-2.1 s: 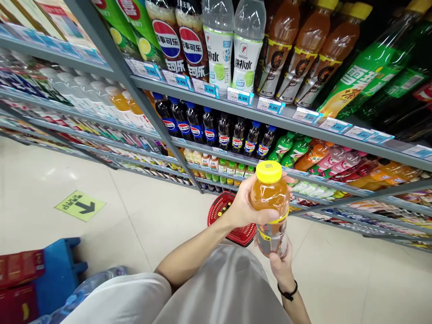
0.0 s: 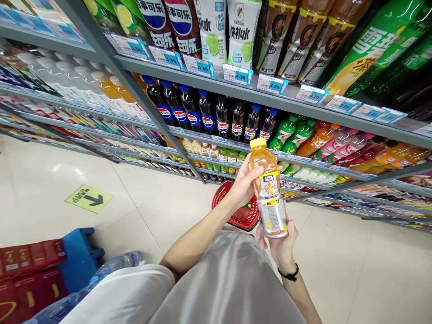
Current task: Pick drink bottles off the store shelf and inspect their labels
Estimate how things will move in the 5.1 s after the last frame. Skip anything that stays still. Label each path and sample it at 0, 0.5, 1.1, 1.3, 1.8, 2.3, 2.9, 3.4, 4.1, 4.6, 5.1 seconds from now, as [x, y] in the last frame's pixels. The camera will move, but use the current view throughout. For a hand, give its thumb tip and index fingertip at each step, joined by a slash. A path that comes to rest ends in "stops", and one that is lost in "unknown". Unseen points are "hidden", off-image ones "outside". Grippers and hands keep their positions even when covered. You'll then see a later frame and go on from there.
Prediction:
orange Gatorade bottle with yellow cap: [267, 190] [262, 187] [260, 187] [262, 187] [257, 188] [254, 188] [259, 195] [252, 200] [256, 197] [262, 198] [254, 193]
left hand: [266, 167]/[267, 157] [258, 163]/[259, 161] [263, 170]/[261, 153] [263, 173]/[261, 153] [252, 164]/[257, 157] [245, 162]/[254, 147] [254, 177]/[258, 148] [248, 188]/[264, 156] [268, 202]/[260, 160] [264, 190]/[251, 147] [262, 190]/[252, 157]
right hand: [291, 219]/[260, 222] [287, 206]/[253, 223] [262, 230]/[269, 207] [261, 224]/[282, 204] [256, 226]/[279, 205] [254, 225]/[273, 204] [257, 224]/[281, 216] [257, 233]/[258, 210] [260, 228]/[267, 208] [274, 213]/[245, 223] [262, 226]/[264, 205]

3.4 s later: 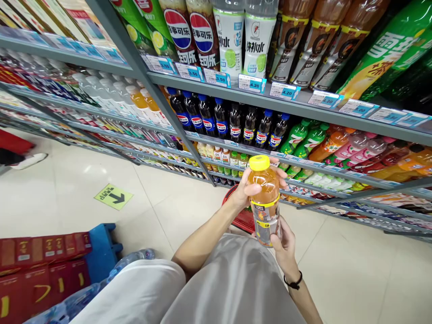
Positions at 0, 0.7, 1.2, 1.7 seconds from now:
orange Gatorade bottle with yellow cap: [265, 202] [269, 199] [275, 200] [266, 195]
left hand: [263, 188]/[277, 159] [282, 203]/[274, 163] [277, 192]/[264, 150] [276, 191]/[265, 159]
right hand: [269, 235]/[270, 213] [272, 231]/[278, 211] [287, 216]/[257, 225] [274, 229]/[275, 209]

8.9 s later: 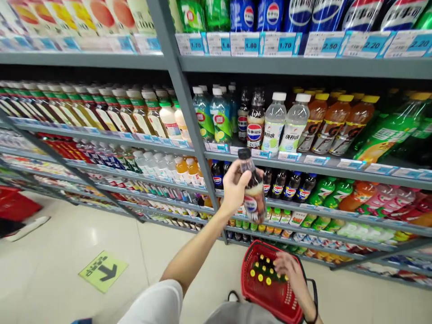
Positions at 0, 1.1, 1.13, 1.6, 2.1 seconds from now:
Pepsi bottle with black cap: [252, 187] [271, 244] [271, 244] [267, 248] [265, 246]
left hand: [251, 171]/[251, 164] [272, 232]/[269, 220] [273, 233]/[269, 221] [269, 238]/[265, 228] [272, 222]/[267, 222]

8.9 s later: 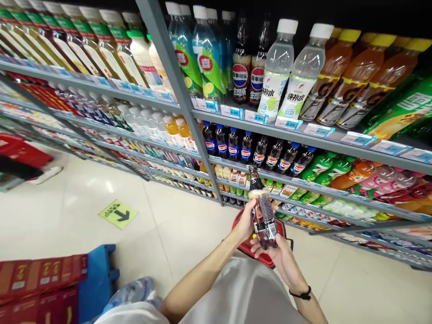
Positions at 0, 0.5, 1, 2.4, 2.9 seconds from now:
Pepsi bottle with black cap: [262, 210] [268, 209] [262, 222] [236, 205] [233, 205]
left hand: [256, 197]/[269, 204] [280, 217]/[271, 192] [271, 223]/[268, 191] [229, 195]/[239, 189] [226, 190]/[234, 192]
right hand: [273, 233]/[258, 233] [273, 242]/[274, 222] [278, 240]/[247, 255] [254, 236]/[229, 234] [231, 240]/[250, 232]

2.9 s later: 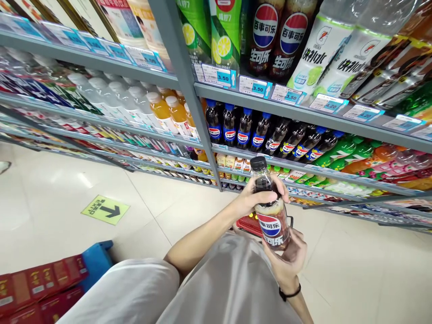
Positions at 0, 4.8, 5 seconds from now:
7Up bottle with green label and white cap: [225, 25] outside [265, 114]
left hand: [278, 198]/[279, 196] outside [304, 79]/[259, 31]

